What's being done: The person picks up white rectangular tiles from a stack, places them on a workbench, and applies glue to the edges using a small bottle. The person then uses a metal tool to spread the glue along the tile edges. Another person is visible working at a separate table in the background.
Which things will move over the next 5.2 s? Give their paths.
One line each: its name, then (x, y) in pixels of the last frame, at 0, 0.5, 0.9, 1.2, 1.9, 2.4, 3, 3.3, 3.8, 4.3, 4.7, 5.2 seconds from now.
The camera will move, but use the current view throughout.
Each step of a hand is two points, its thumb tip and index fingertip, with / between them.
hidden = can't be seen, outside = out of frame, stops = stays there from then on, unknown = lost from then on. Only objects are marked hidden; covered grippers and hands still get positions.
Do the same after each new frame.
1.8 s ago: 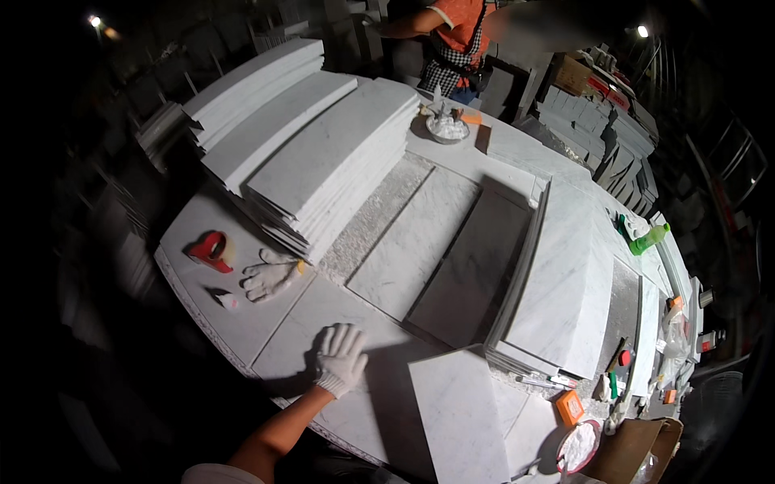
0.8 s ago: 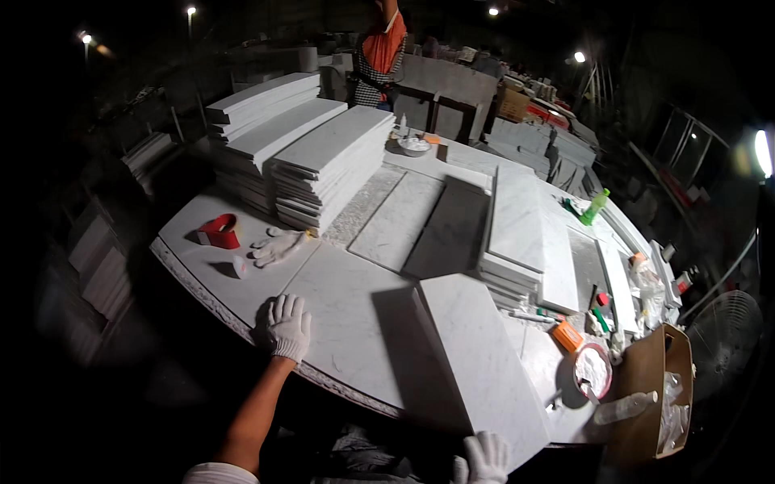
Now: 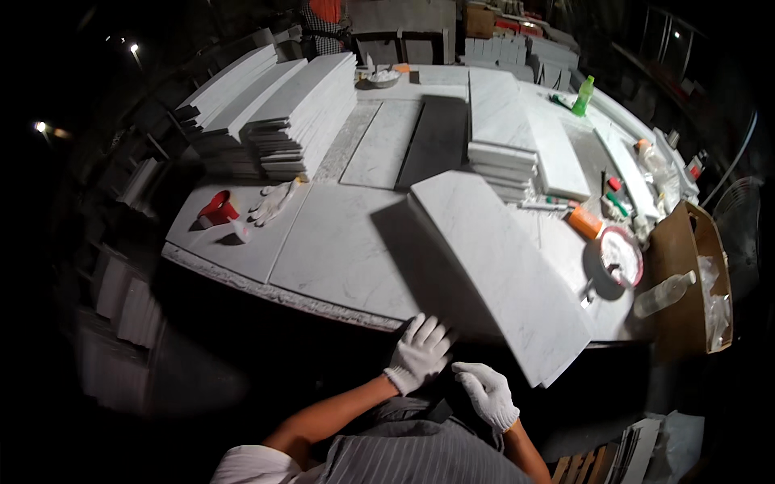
white marble tile: (503, 269) (499, 266) (495, 280) (488, 280) (487, 284) (485, 282) (486, 281) (483, 276) (500, 269) (502, 264) (507, 268) (487, 272)
small glue bottle: (241, 231) (241, 231) (241, 231) (241, 231) (241, 231) (241, 231) (241, 231) (241, 231) (241, 231) (241, 231) (241, 231) (265, 222)
left hand: (449, 353)/(450, 334) (438, 253)/(436, 230) (462, 253)/(455, 225) (534, 389)/(522, 354) (407, 207)/(401, 189) (413, 200)/(404, 183) (524, 435)/(520, 424) (490, 373)/(499, 375) (492, 369)/(508, 352) (432, 322)/(428, 313) (258, 245)/(232, 243) (269, 223)/(266, 226)
right hand: (464, 376)/(459, 365) (517, 372)/(511, 361) (600, 362)/(604, 353) (587, 353)/(589, 343) (585, 318)/(594, 310) (578, 329)/(589, 319) (587, 331)/(595, 318) (589, 329)/(595, 317) (595, 329)/(598, 318) (595, 324)/(599, 313) (585, 338)/(597, 327) (588, 329)/(594, 317)

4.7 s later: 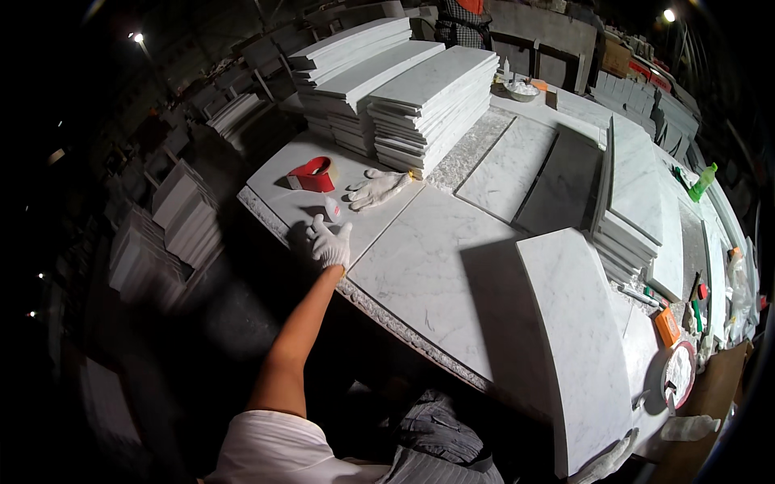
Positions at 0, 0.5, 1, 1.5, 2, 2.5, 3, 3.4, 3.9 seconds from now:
white marble tile: (581, 339) (571, 346) (588, 355) stops
small glue bottle: (332, 211) (363, 209) (543, 365) (593, 372) (613, 379) (626, 390) stops
silver metal spatula: (671, 402) (671, 402) (671, 402) (671, 402) (671, 402) (671, 402) (671, 399) (685, 395) (685, 378)
left hand: (348, 226)/(320, 215) (370, 212)/(365, 211) (543, 380)/(547, 367) (583, 385)/(590, 370) (600, 397)/(608, 375) (611, 407)/(626, 384) stops
right hand: (612, 439)/(626, 431) (622, 439)/(633, 428) (551, 454)/(562, 441) (557, 452)/(577, 433) (579, 458)/(594, 445) (668, 409)/(688, 401) (668, 412)/(673, 408) (691, 402)/(690, 401) (670, 387)/(684, 376)

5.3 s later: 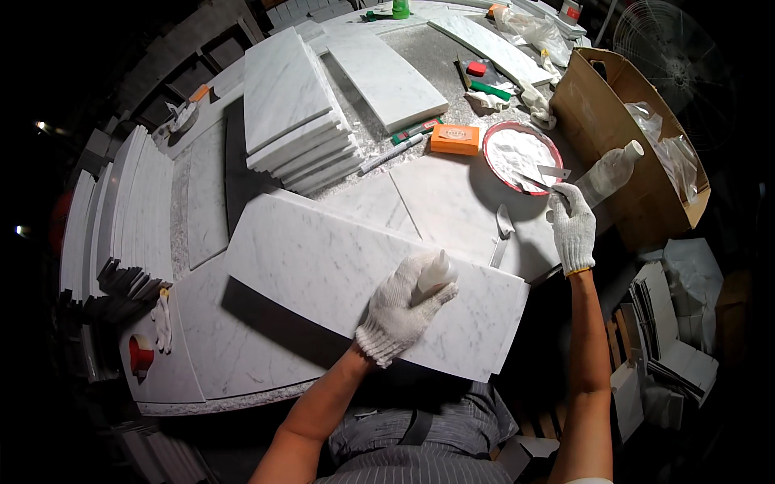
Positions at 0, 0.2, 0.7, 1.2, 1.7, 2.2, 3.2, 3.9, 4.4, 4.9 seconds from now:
small glue bottle: (435, 273) (435, 272) (434, 273) (434, 273) (424, 265) (424, 275) (424, 273) (403, 257) stops
dark metal blade: (533, 183) (538, 184) (529, 185) (521, 185) (527, 200) (514, 281) (509, 277) (533, 282) (492, 277) (484, 275)
left hand: (446, 289)/(437, 262) (452, 292)/(437, 258) (445, 289)/(435, 262) (445, 290)/(437, 262) (443, 280)/(430, 252) (443, 294)/(427, 265) (445, 291)/(430, 261) (426, 271)/(412, 254) stops
right hand: (554, 196)/(553, 190) (552, 199)/(552, 185) (545, 198)/(546, 185) (538, 196)/(536, 185) (550, 214)/(547, 203) (540, 302)/(539, 287) (524, 302)/(539, 280) (540, 310)/(539, 275) (509, 304)/(507, 275) (500, 296)/(497, 272)

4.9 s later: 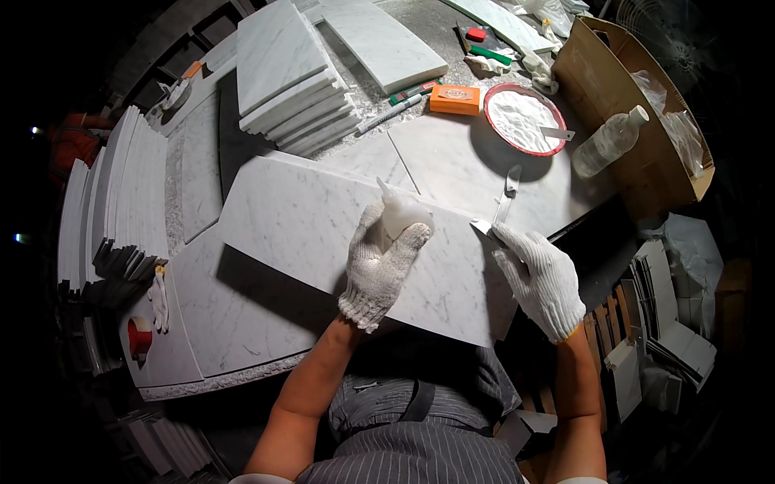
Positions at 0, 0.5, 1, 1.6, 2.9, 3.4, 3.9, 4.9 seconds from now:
small glue bottle: (403, 212) (402, 212) (405, 216) (418, 197) (439, 211) (440, 212) (441, 212) (434, 209)
dark metal blade: (488, 231) (486, 235) (485, 236) (511, 253) stops
left hand: (425, 228)/(410, 209) (426, 229)/(412, 210) (427, 234)/(413, 213) (403, 205)/(417, 173) (430, 222)/(437, 192) (433, 225)/(435, 194) (428, 227)/(435, 194) (426, 226)/(432, 191)
right hand: (504, 256)/(501, 231) (506, 265)/(499, 237) (506, 262)/(499, 237) (513, 283)/(522, 255) stops

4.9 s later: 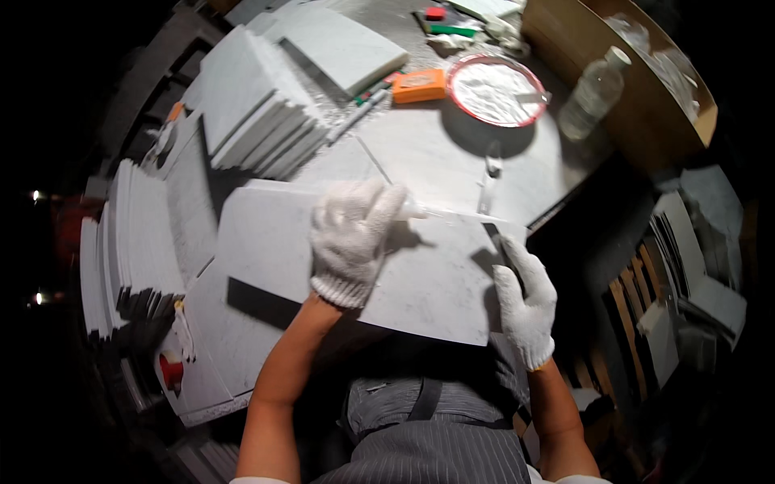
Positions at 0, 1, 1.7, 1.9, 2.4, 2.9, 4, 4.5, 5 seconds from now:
small glue bottle: (406, 207) (233, 331) stops
dark metal blade: (494, 237) (474, 252) (568, 265) (568, 279) (564, 217) (498, 117) (485, 211) (478, 214) (553, 216)
left hand: (402, 226)/(397, 190) (245, 325)/(235, 330) (396, 298)/(360, 237) (450, 286)/(433, 201) (413, 221)/(388, 169) (384, 255)/(363, 218) (382, 254)/(365, 219) (389, 255)/(369, 217) (442, 193)/(418, 148)
right hand: (501, 269)/(507, 241) (480, 289)/(484, 245) (549, 287)/(551, 268) (559, 290)/(556, 279) (568, 242)/(569, 222) (515, 128)/(516, 113) (512, 220)/(505, 206) (508, 230)/(504, 206) (565, 240)/(550, 220)

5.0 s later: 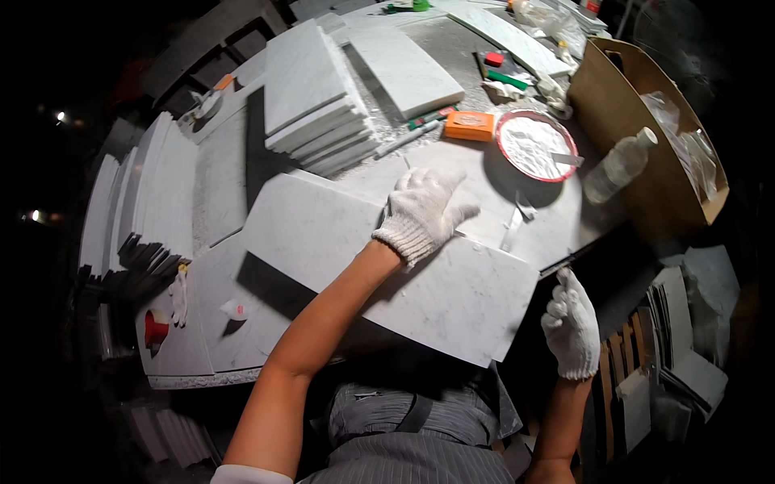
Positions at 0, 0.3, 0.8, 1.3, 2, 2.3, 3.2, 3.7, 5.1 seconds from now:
dark metal blade: (567, 266) (571, 273) (548, 219) (462, 241) (456, 247) (466, 256) (584, 278) (579, 215) (543, 177)
left hand: (478, 227)/(465, 183) (495, 333)/(514, 284) (513, 416)/(544, 365) (433, 327)/(428, 304) (432, 324)/(430, 303) (430, 323)/(424, 307) (447, 313)/(444, 290) (461, 323)/(457, 300) (436, 311)/(436, 295)
right hand: (573, 289)/(563, 270) (575, 285)/(570, 277) (562, 247)/(559, 229) (498, 239)/(484, 224) (489, 243)/(477, 234) (499, 249)/(483, 237) (573, 309)/(576, 291) (589, 240)/(590, 228) (562, 191)/(560, 185)

